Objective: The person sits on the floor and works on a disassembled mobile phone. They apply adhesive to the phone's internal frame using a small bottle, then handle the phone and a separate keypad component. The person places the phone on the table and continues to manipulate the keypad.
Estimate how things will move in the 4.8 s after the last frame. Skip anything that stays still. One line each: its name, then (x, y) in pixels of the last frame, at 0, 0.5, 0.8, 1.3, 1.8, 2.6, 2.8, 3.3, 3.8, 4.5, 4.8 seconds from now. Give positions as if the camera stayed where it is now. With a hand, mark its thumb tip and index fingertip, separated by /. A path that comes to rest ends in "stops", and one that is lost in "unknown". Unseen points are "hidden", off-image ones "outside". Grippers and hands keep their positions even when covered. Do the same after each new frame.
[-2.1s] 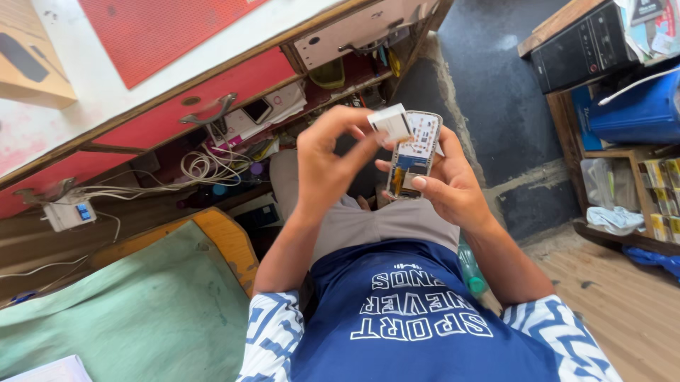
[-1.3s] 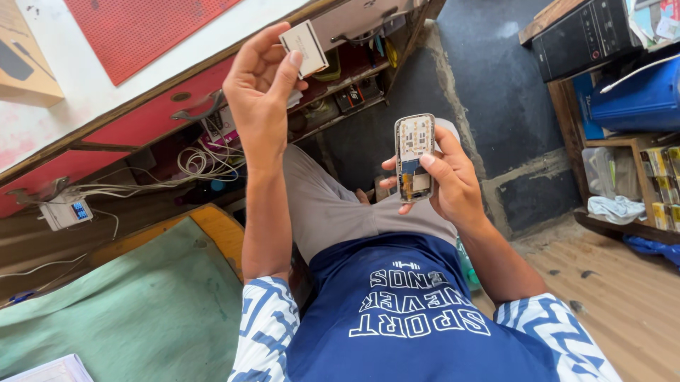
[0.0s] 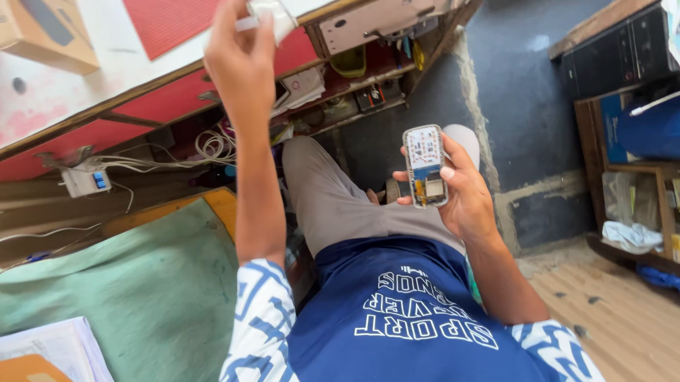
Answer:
disassembled keypad phone: (426, 167) (413, 156) (375, 155) (377, 156) (376, 151) (386, 152) (399, 160) (412, 162) stops
white-backed LCD panel: (273, 17) (259, 1) (259, 1) (259, 1) (259, 1) (259, 1) (259, 1) (259, 1) (259, 1) hidden hidden
black LCD screen with ribbon cable: hidden hidden hidden hidden hidden outside outside outside outside (393, 193) (388, 184)
left hand: (264, 19)/(258, 7) (324, 92)/(326, 94) (367, 155)/(370, 127) (370, 157)/(375, 129) (367, 153)/(372, 125) (390, 167)/(389, 136) (368, 113)/(357, 81) outside outside (397, 215)/(408, 212) (388, 200)/(377, 187)
right hand: (447, 170)/(433, 128) (425, 172)/(426, 131) (393, 176)/(381, 151) (385, 169)/(381, 144) (387, 172)/(379, 152) (409, 163)/(401, 143) (401, 162)/(400, 137) (416, 161)/(413, 137) (417, 162)/(419, 134) (430, 180)/(430, 126) (430, 177)/(431, 125)

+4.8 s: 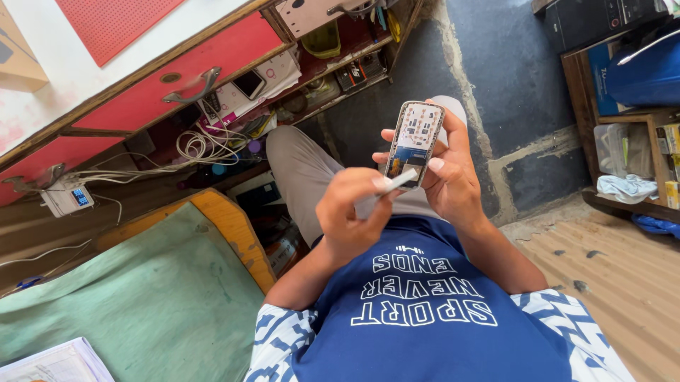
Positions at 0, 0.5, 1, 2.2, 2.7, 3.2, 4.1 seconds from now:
black LCD screen with ribbon cable: (398, 181) (396, 165) (407, 167) (406, 132) (409, 131) (417, 132) (426, 132)
left hand: (392, 192)/(380, 180) (393, 174)/(382, 157) (401, 183)/(404, 158) (412, 151)/(414, 127) (414, 151)/(417, 126) (417, 152)/(422, 127) (421, 153)/(428, 129)
right hand: (435, 161)/(431, 102) (436, 158)/(446, 98) (432, 164)/(441, 102) (424, 161)/(423, 106) (426, 171)/(425, 107) (428, 172)/(429, 107) (431, 170)/(431, 108)

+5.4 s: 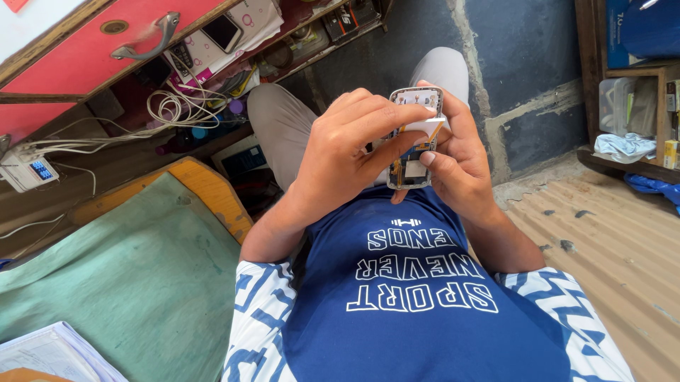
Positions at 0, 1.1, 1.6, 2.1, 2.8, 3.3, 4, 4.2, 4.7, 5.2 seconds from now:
right hand: (427, 157)/(428, 85) (424, 156)/(427, 83) (418, 150)/(425, 88) (424, 146)/(430, 83) (437, 161)/(430, 80) (437, 147)/(433, 82) (436, 144)/(435, 83) (436, 145)/(435, 84) stops

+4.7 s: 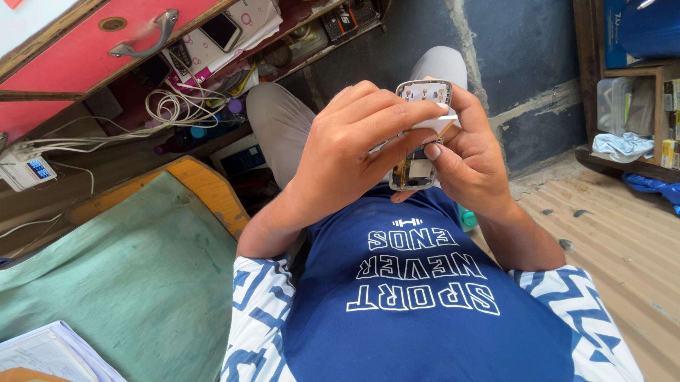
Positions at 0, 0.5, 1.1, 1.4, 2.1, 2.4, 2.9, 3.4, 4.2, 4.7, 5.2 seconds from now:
black LCD screen with ribbon cable: (433, 125) (432, 125) (429, 124) (430, 123) (429, 124) (430, 124) (431, 123) (431, 124) (431, 129) (432, 163) (406, 159)
left hand: (427, 138)/(439, 108) (426, 139)/(438, 109) (425, 139)/(435, 107) (424, 137)/(435, 106) (425, 137)/(434, 106) (424, 138)/(433, 107) (424, 136)/(437, 106) (424, 136)/(436, 106) (420, 142)/(434, 112) (416, 165)/(446, 141) (379, 133)/(391, 69)
right hand: (433, 145)/(434, 83) (431, 146)/(434, 83) (430, 146)/(431, 84) (430, 145)/(433, 83) (443, 150)/(433, 81) (446, 155)/(433, 80) (444, 151)/(431, 79) (440, 152)/(436, 79) (429, 146)/(434, 84) (439, 147)/(450, 80) (419, 141)/(442, 73)

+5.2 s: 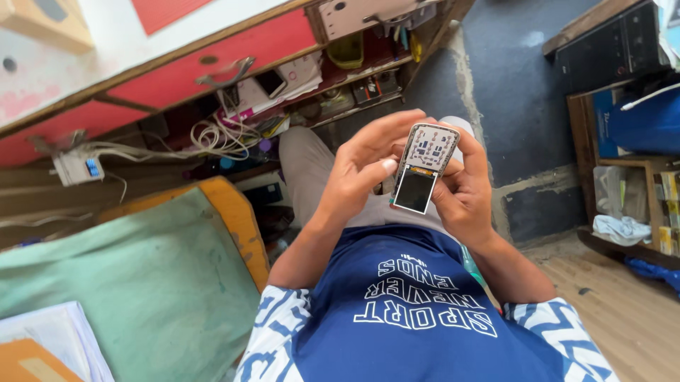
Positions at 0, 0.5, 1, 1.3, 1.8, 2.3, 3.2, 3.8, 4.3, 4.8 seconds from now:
disassembled keypad phone: (424, 166) (399, 164) (350, 164) (336, 172) (345, 171) (354, 180) (347, 169) (356, 169) (382, 167) (415, 161)
black LCD screen with ribbon cable: (414, 191) (392, 188) (351, 186) (338, 193) (346, 192) (352, 204) (347, 190) (356, 193) (374, 192) (395, 183)
left hand: (395, 165)/(410, 117) (383, 161)/(394, 134) (335, 162)/(342, 136) (319, 170)/(327, 145) (329, 169)/(337, 144) (338, 178)/(344, 151) (328, 168)/(336, 138) (336, 170)/(343, 139) (345, 167)/(355, 130) (327, 175)/(344, 171)
right hand: (426, 179)/(449, 127) (403, 176)/(420, 127) (360, 174)/(362, 124) (348, 178)/(346, 131) (354, 182)/(355, 133) (363, 192)/(367, 144) (358, 178)/(360, 129) (367, 177)/(368, 128) (385, 179)/(400, 133) (411, 176)/(446, 137)

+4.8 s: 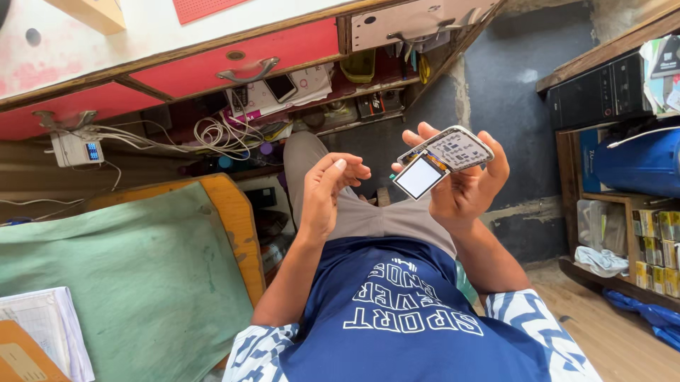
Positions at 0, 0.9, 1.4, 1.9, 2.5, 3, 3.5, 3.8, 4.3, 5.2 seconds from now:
disassembled keypad phone: (443, 157) (427, 162) (422, 170) (429, 188) (434, 191) (444, 173) (448, 171) stops
black LCD screen with ribbon cable: (419, 177) (407, 184) (404, 201) (410, 215) (413, 217) (424, 207) (427, 204) stops
left hand: (341, 161)/(358, 160) (399, 200)/(392, 132) (404, 187)/(417, 152) (403, 200)/(426, 164) (404, 204)/(429, 166) (418, 189)/(433, 150) stops
right hand: (435, 173)/(482, 137) (421, 170)/(468, 141) (416, 183)/(459, 154) (410, 200)/(454, 180) (409, 203)/(460, 184) (429, 182)/(485, 156) (431, 181)/(491, 154) stops

